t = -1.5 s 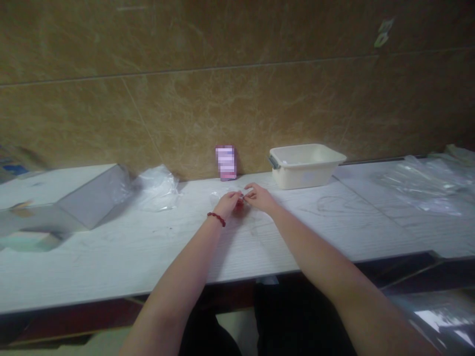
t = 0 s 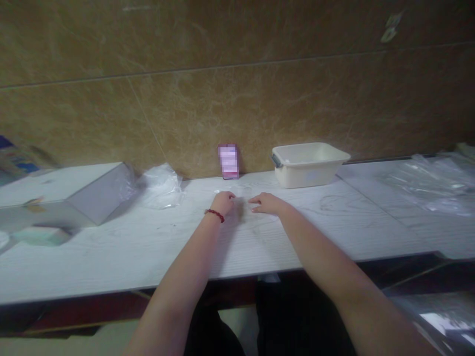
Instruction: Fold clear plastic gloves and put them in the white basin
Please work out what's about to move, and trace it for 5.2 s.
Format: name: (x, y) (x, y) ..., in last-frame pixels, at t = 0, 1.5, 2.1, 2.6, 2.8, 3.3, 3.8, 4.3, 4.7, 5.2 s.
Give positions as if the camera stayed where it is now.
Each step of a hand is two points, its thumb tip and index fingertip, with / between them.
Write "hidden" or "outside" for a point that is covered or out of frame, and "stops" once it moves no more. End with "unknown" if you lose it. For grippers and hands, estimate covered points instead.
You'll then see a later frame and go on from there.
clear plastic glove: (243, 207) (231, 217) (235, 217) (231, 210) (233, 218) (236, 233) (238, 228) (238, 224) (239, 221) (239, 219)
left hand: (233, 202)/(236, 198) (221, 261)/(222, 231) (218, 218)/(225, 213) (216, 221)/(222, 208) (214, 222)/(225, 217) (210, 248)/(230, 242) (220, 230)/(226, 225) (218, 214)/(218, 217) (220, 212)/(221, 213) (217, 212)/(217, 209)
right hand: (253, 211)/(248, 202) (248, 234)/(245, 234) (251, 241)/(243, 213) (246, 214)/(237, 212) (250, 220)/(239, 218) (256, 243)/(244, 239) (253, 223)/(254, 225) (253, 208)/(256, 207) (253, 206)/(255, 203) (250, 204)/(251, 203)

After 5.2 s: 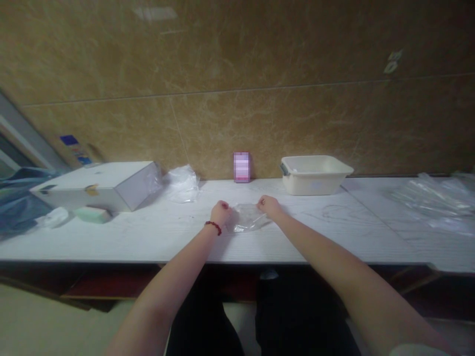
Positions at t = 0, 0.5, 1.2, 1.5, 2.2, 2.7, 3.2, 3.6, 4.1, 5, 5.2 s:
clear plastic glove: (247, 218) (254, 218) (257, 219) (256, 218) (256, 219) (251, 218) (252, 218) (253, 218) (255, 194) (245, 209) (246, 208)
left hand: (229, 209)/(229, 207) (253, 223)/(254, 214) (256, 227)/(254, 214) (257, 230)/(255, 214) (258, 231)/(259, 216) (249, 226)/(249, 213) (241, 229)/(239, 214) (257, 239)/(255, 221) (244, 196)/(249, 199) (238, 208)/(243, 201) (238, 208)/(242, 200)
right hand: (258, 205)/(259, 205) (260, 202)/(263, 204) (263, 225)/(264, 217) (265, 217)/(267, 212) (263, 200)/(263, 198) (253, 213)/(250, 206) (264, 223)/(262, 210) (269, 231)/(266, 234) (265, 190)/(264, 183) (256, 205)/(251, 201) (256, 205)/(252, 201)

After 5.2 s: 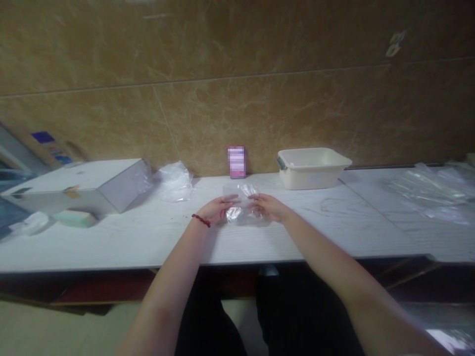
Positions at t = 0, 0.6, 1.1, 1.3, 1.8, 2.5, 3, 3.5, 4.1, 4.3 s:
clear plastic glove: (242, 205) (246, 207) (246, 198) (242, 193) (243, 197) (242, 194) (243, 198) (246, 203) (249, 211) (246, 210)
left hand: (234, 205)/(238, 196) (233, 200)/(236, 193) (234, 198)/(235, 193) (232, 198)/(231, 189) (234, 200)/(232, 190) (234, 200)/(232, 188) (236, 203)/(235, 190) (235, 206)/(237, 195) (236, 215)/(238, 205) (239, 214)/(239, 204)
right hand: (253, 202)/(248, 198) (256, 203)/(256, 200) (256, 195)/(258, 189) (255, 197)/(258, 194) (256, 192)/(253, 193) (251, 200)/(251, 203) (253, 200)/(257, 202) (256, 203)/(259, 195) (266, 202)/(261, 202) (254, 199)/(249, 195)

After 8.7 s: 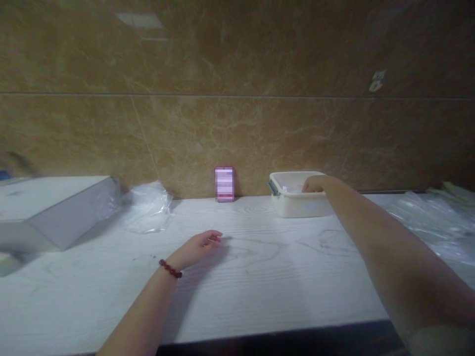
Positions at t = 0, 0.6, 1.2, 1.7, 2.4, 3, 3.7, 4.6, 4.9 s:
clear plastic glove: hidden hidden (149, 207) (151, 208) (152, 213) (162, 217) (205, 245) (202, 257) (198, 285)
left hand: (218, 243)/(222, 237) (210, 233)/(212, 228) (149, 219)/(152, 213) (157, 219)/(158, 220) (148, 209)/(145, 211) (153, 200)/(156, 213) (198, 208)/(202, 218) (169, 230)/(174, 222) (195, 242)/(206, 221)
right hand: (303, 191)/(304, 189) (275, 201)/(278, 203) (252, 228)/(252, 230) (249, 233)/(249, 234) (249, 234)/(248, 234) (245, 234)/(246, 235) (203, 230)/(202, 220) (227, 259)/(231, 249) (199, 244)/(198, 213)

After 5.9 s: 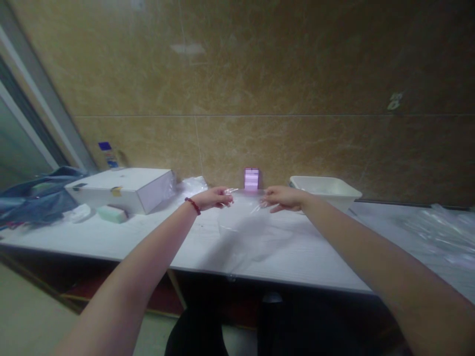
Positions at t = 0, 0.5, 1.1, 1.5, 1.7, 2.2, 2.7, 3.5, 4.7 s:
clear plastic glove: (241, 225) (246, 200) (254, 202) (256, 224) (255, 233) (256, 226) (259, 224) (255, 222) (255, 222)
left hand: (232, 199)/(230, 198) (242, 174)/(240, 175) (241, 217)/(242, 215) (241, 241)/(243, 239) (241, 246)/(242, 243) (239, 228)/(237, 225) (267, 250)/(263, 235) (243, 227)/(242, 217) (247, 232)/(246, 217)
right hand: (261, 200)/(264, 200) (261, 182)/(261, 184) (268, 220)/(268, 223) (271, 240)/(270, 243) (271, 246)/(269, 248) (270, 253)/(265, 243) (274, 235)/(272, 227) (259, 238)/(264, 225) (261, 238)/(267, 224)

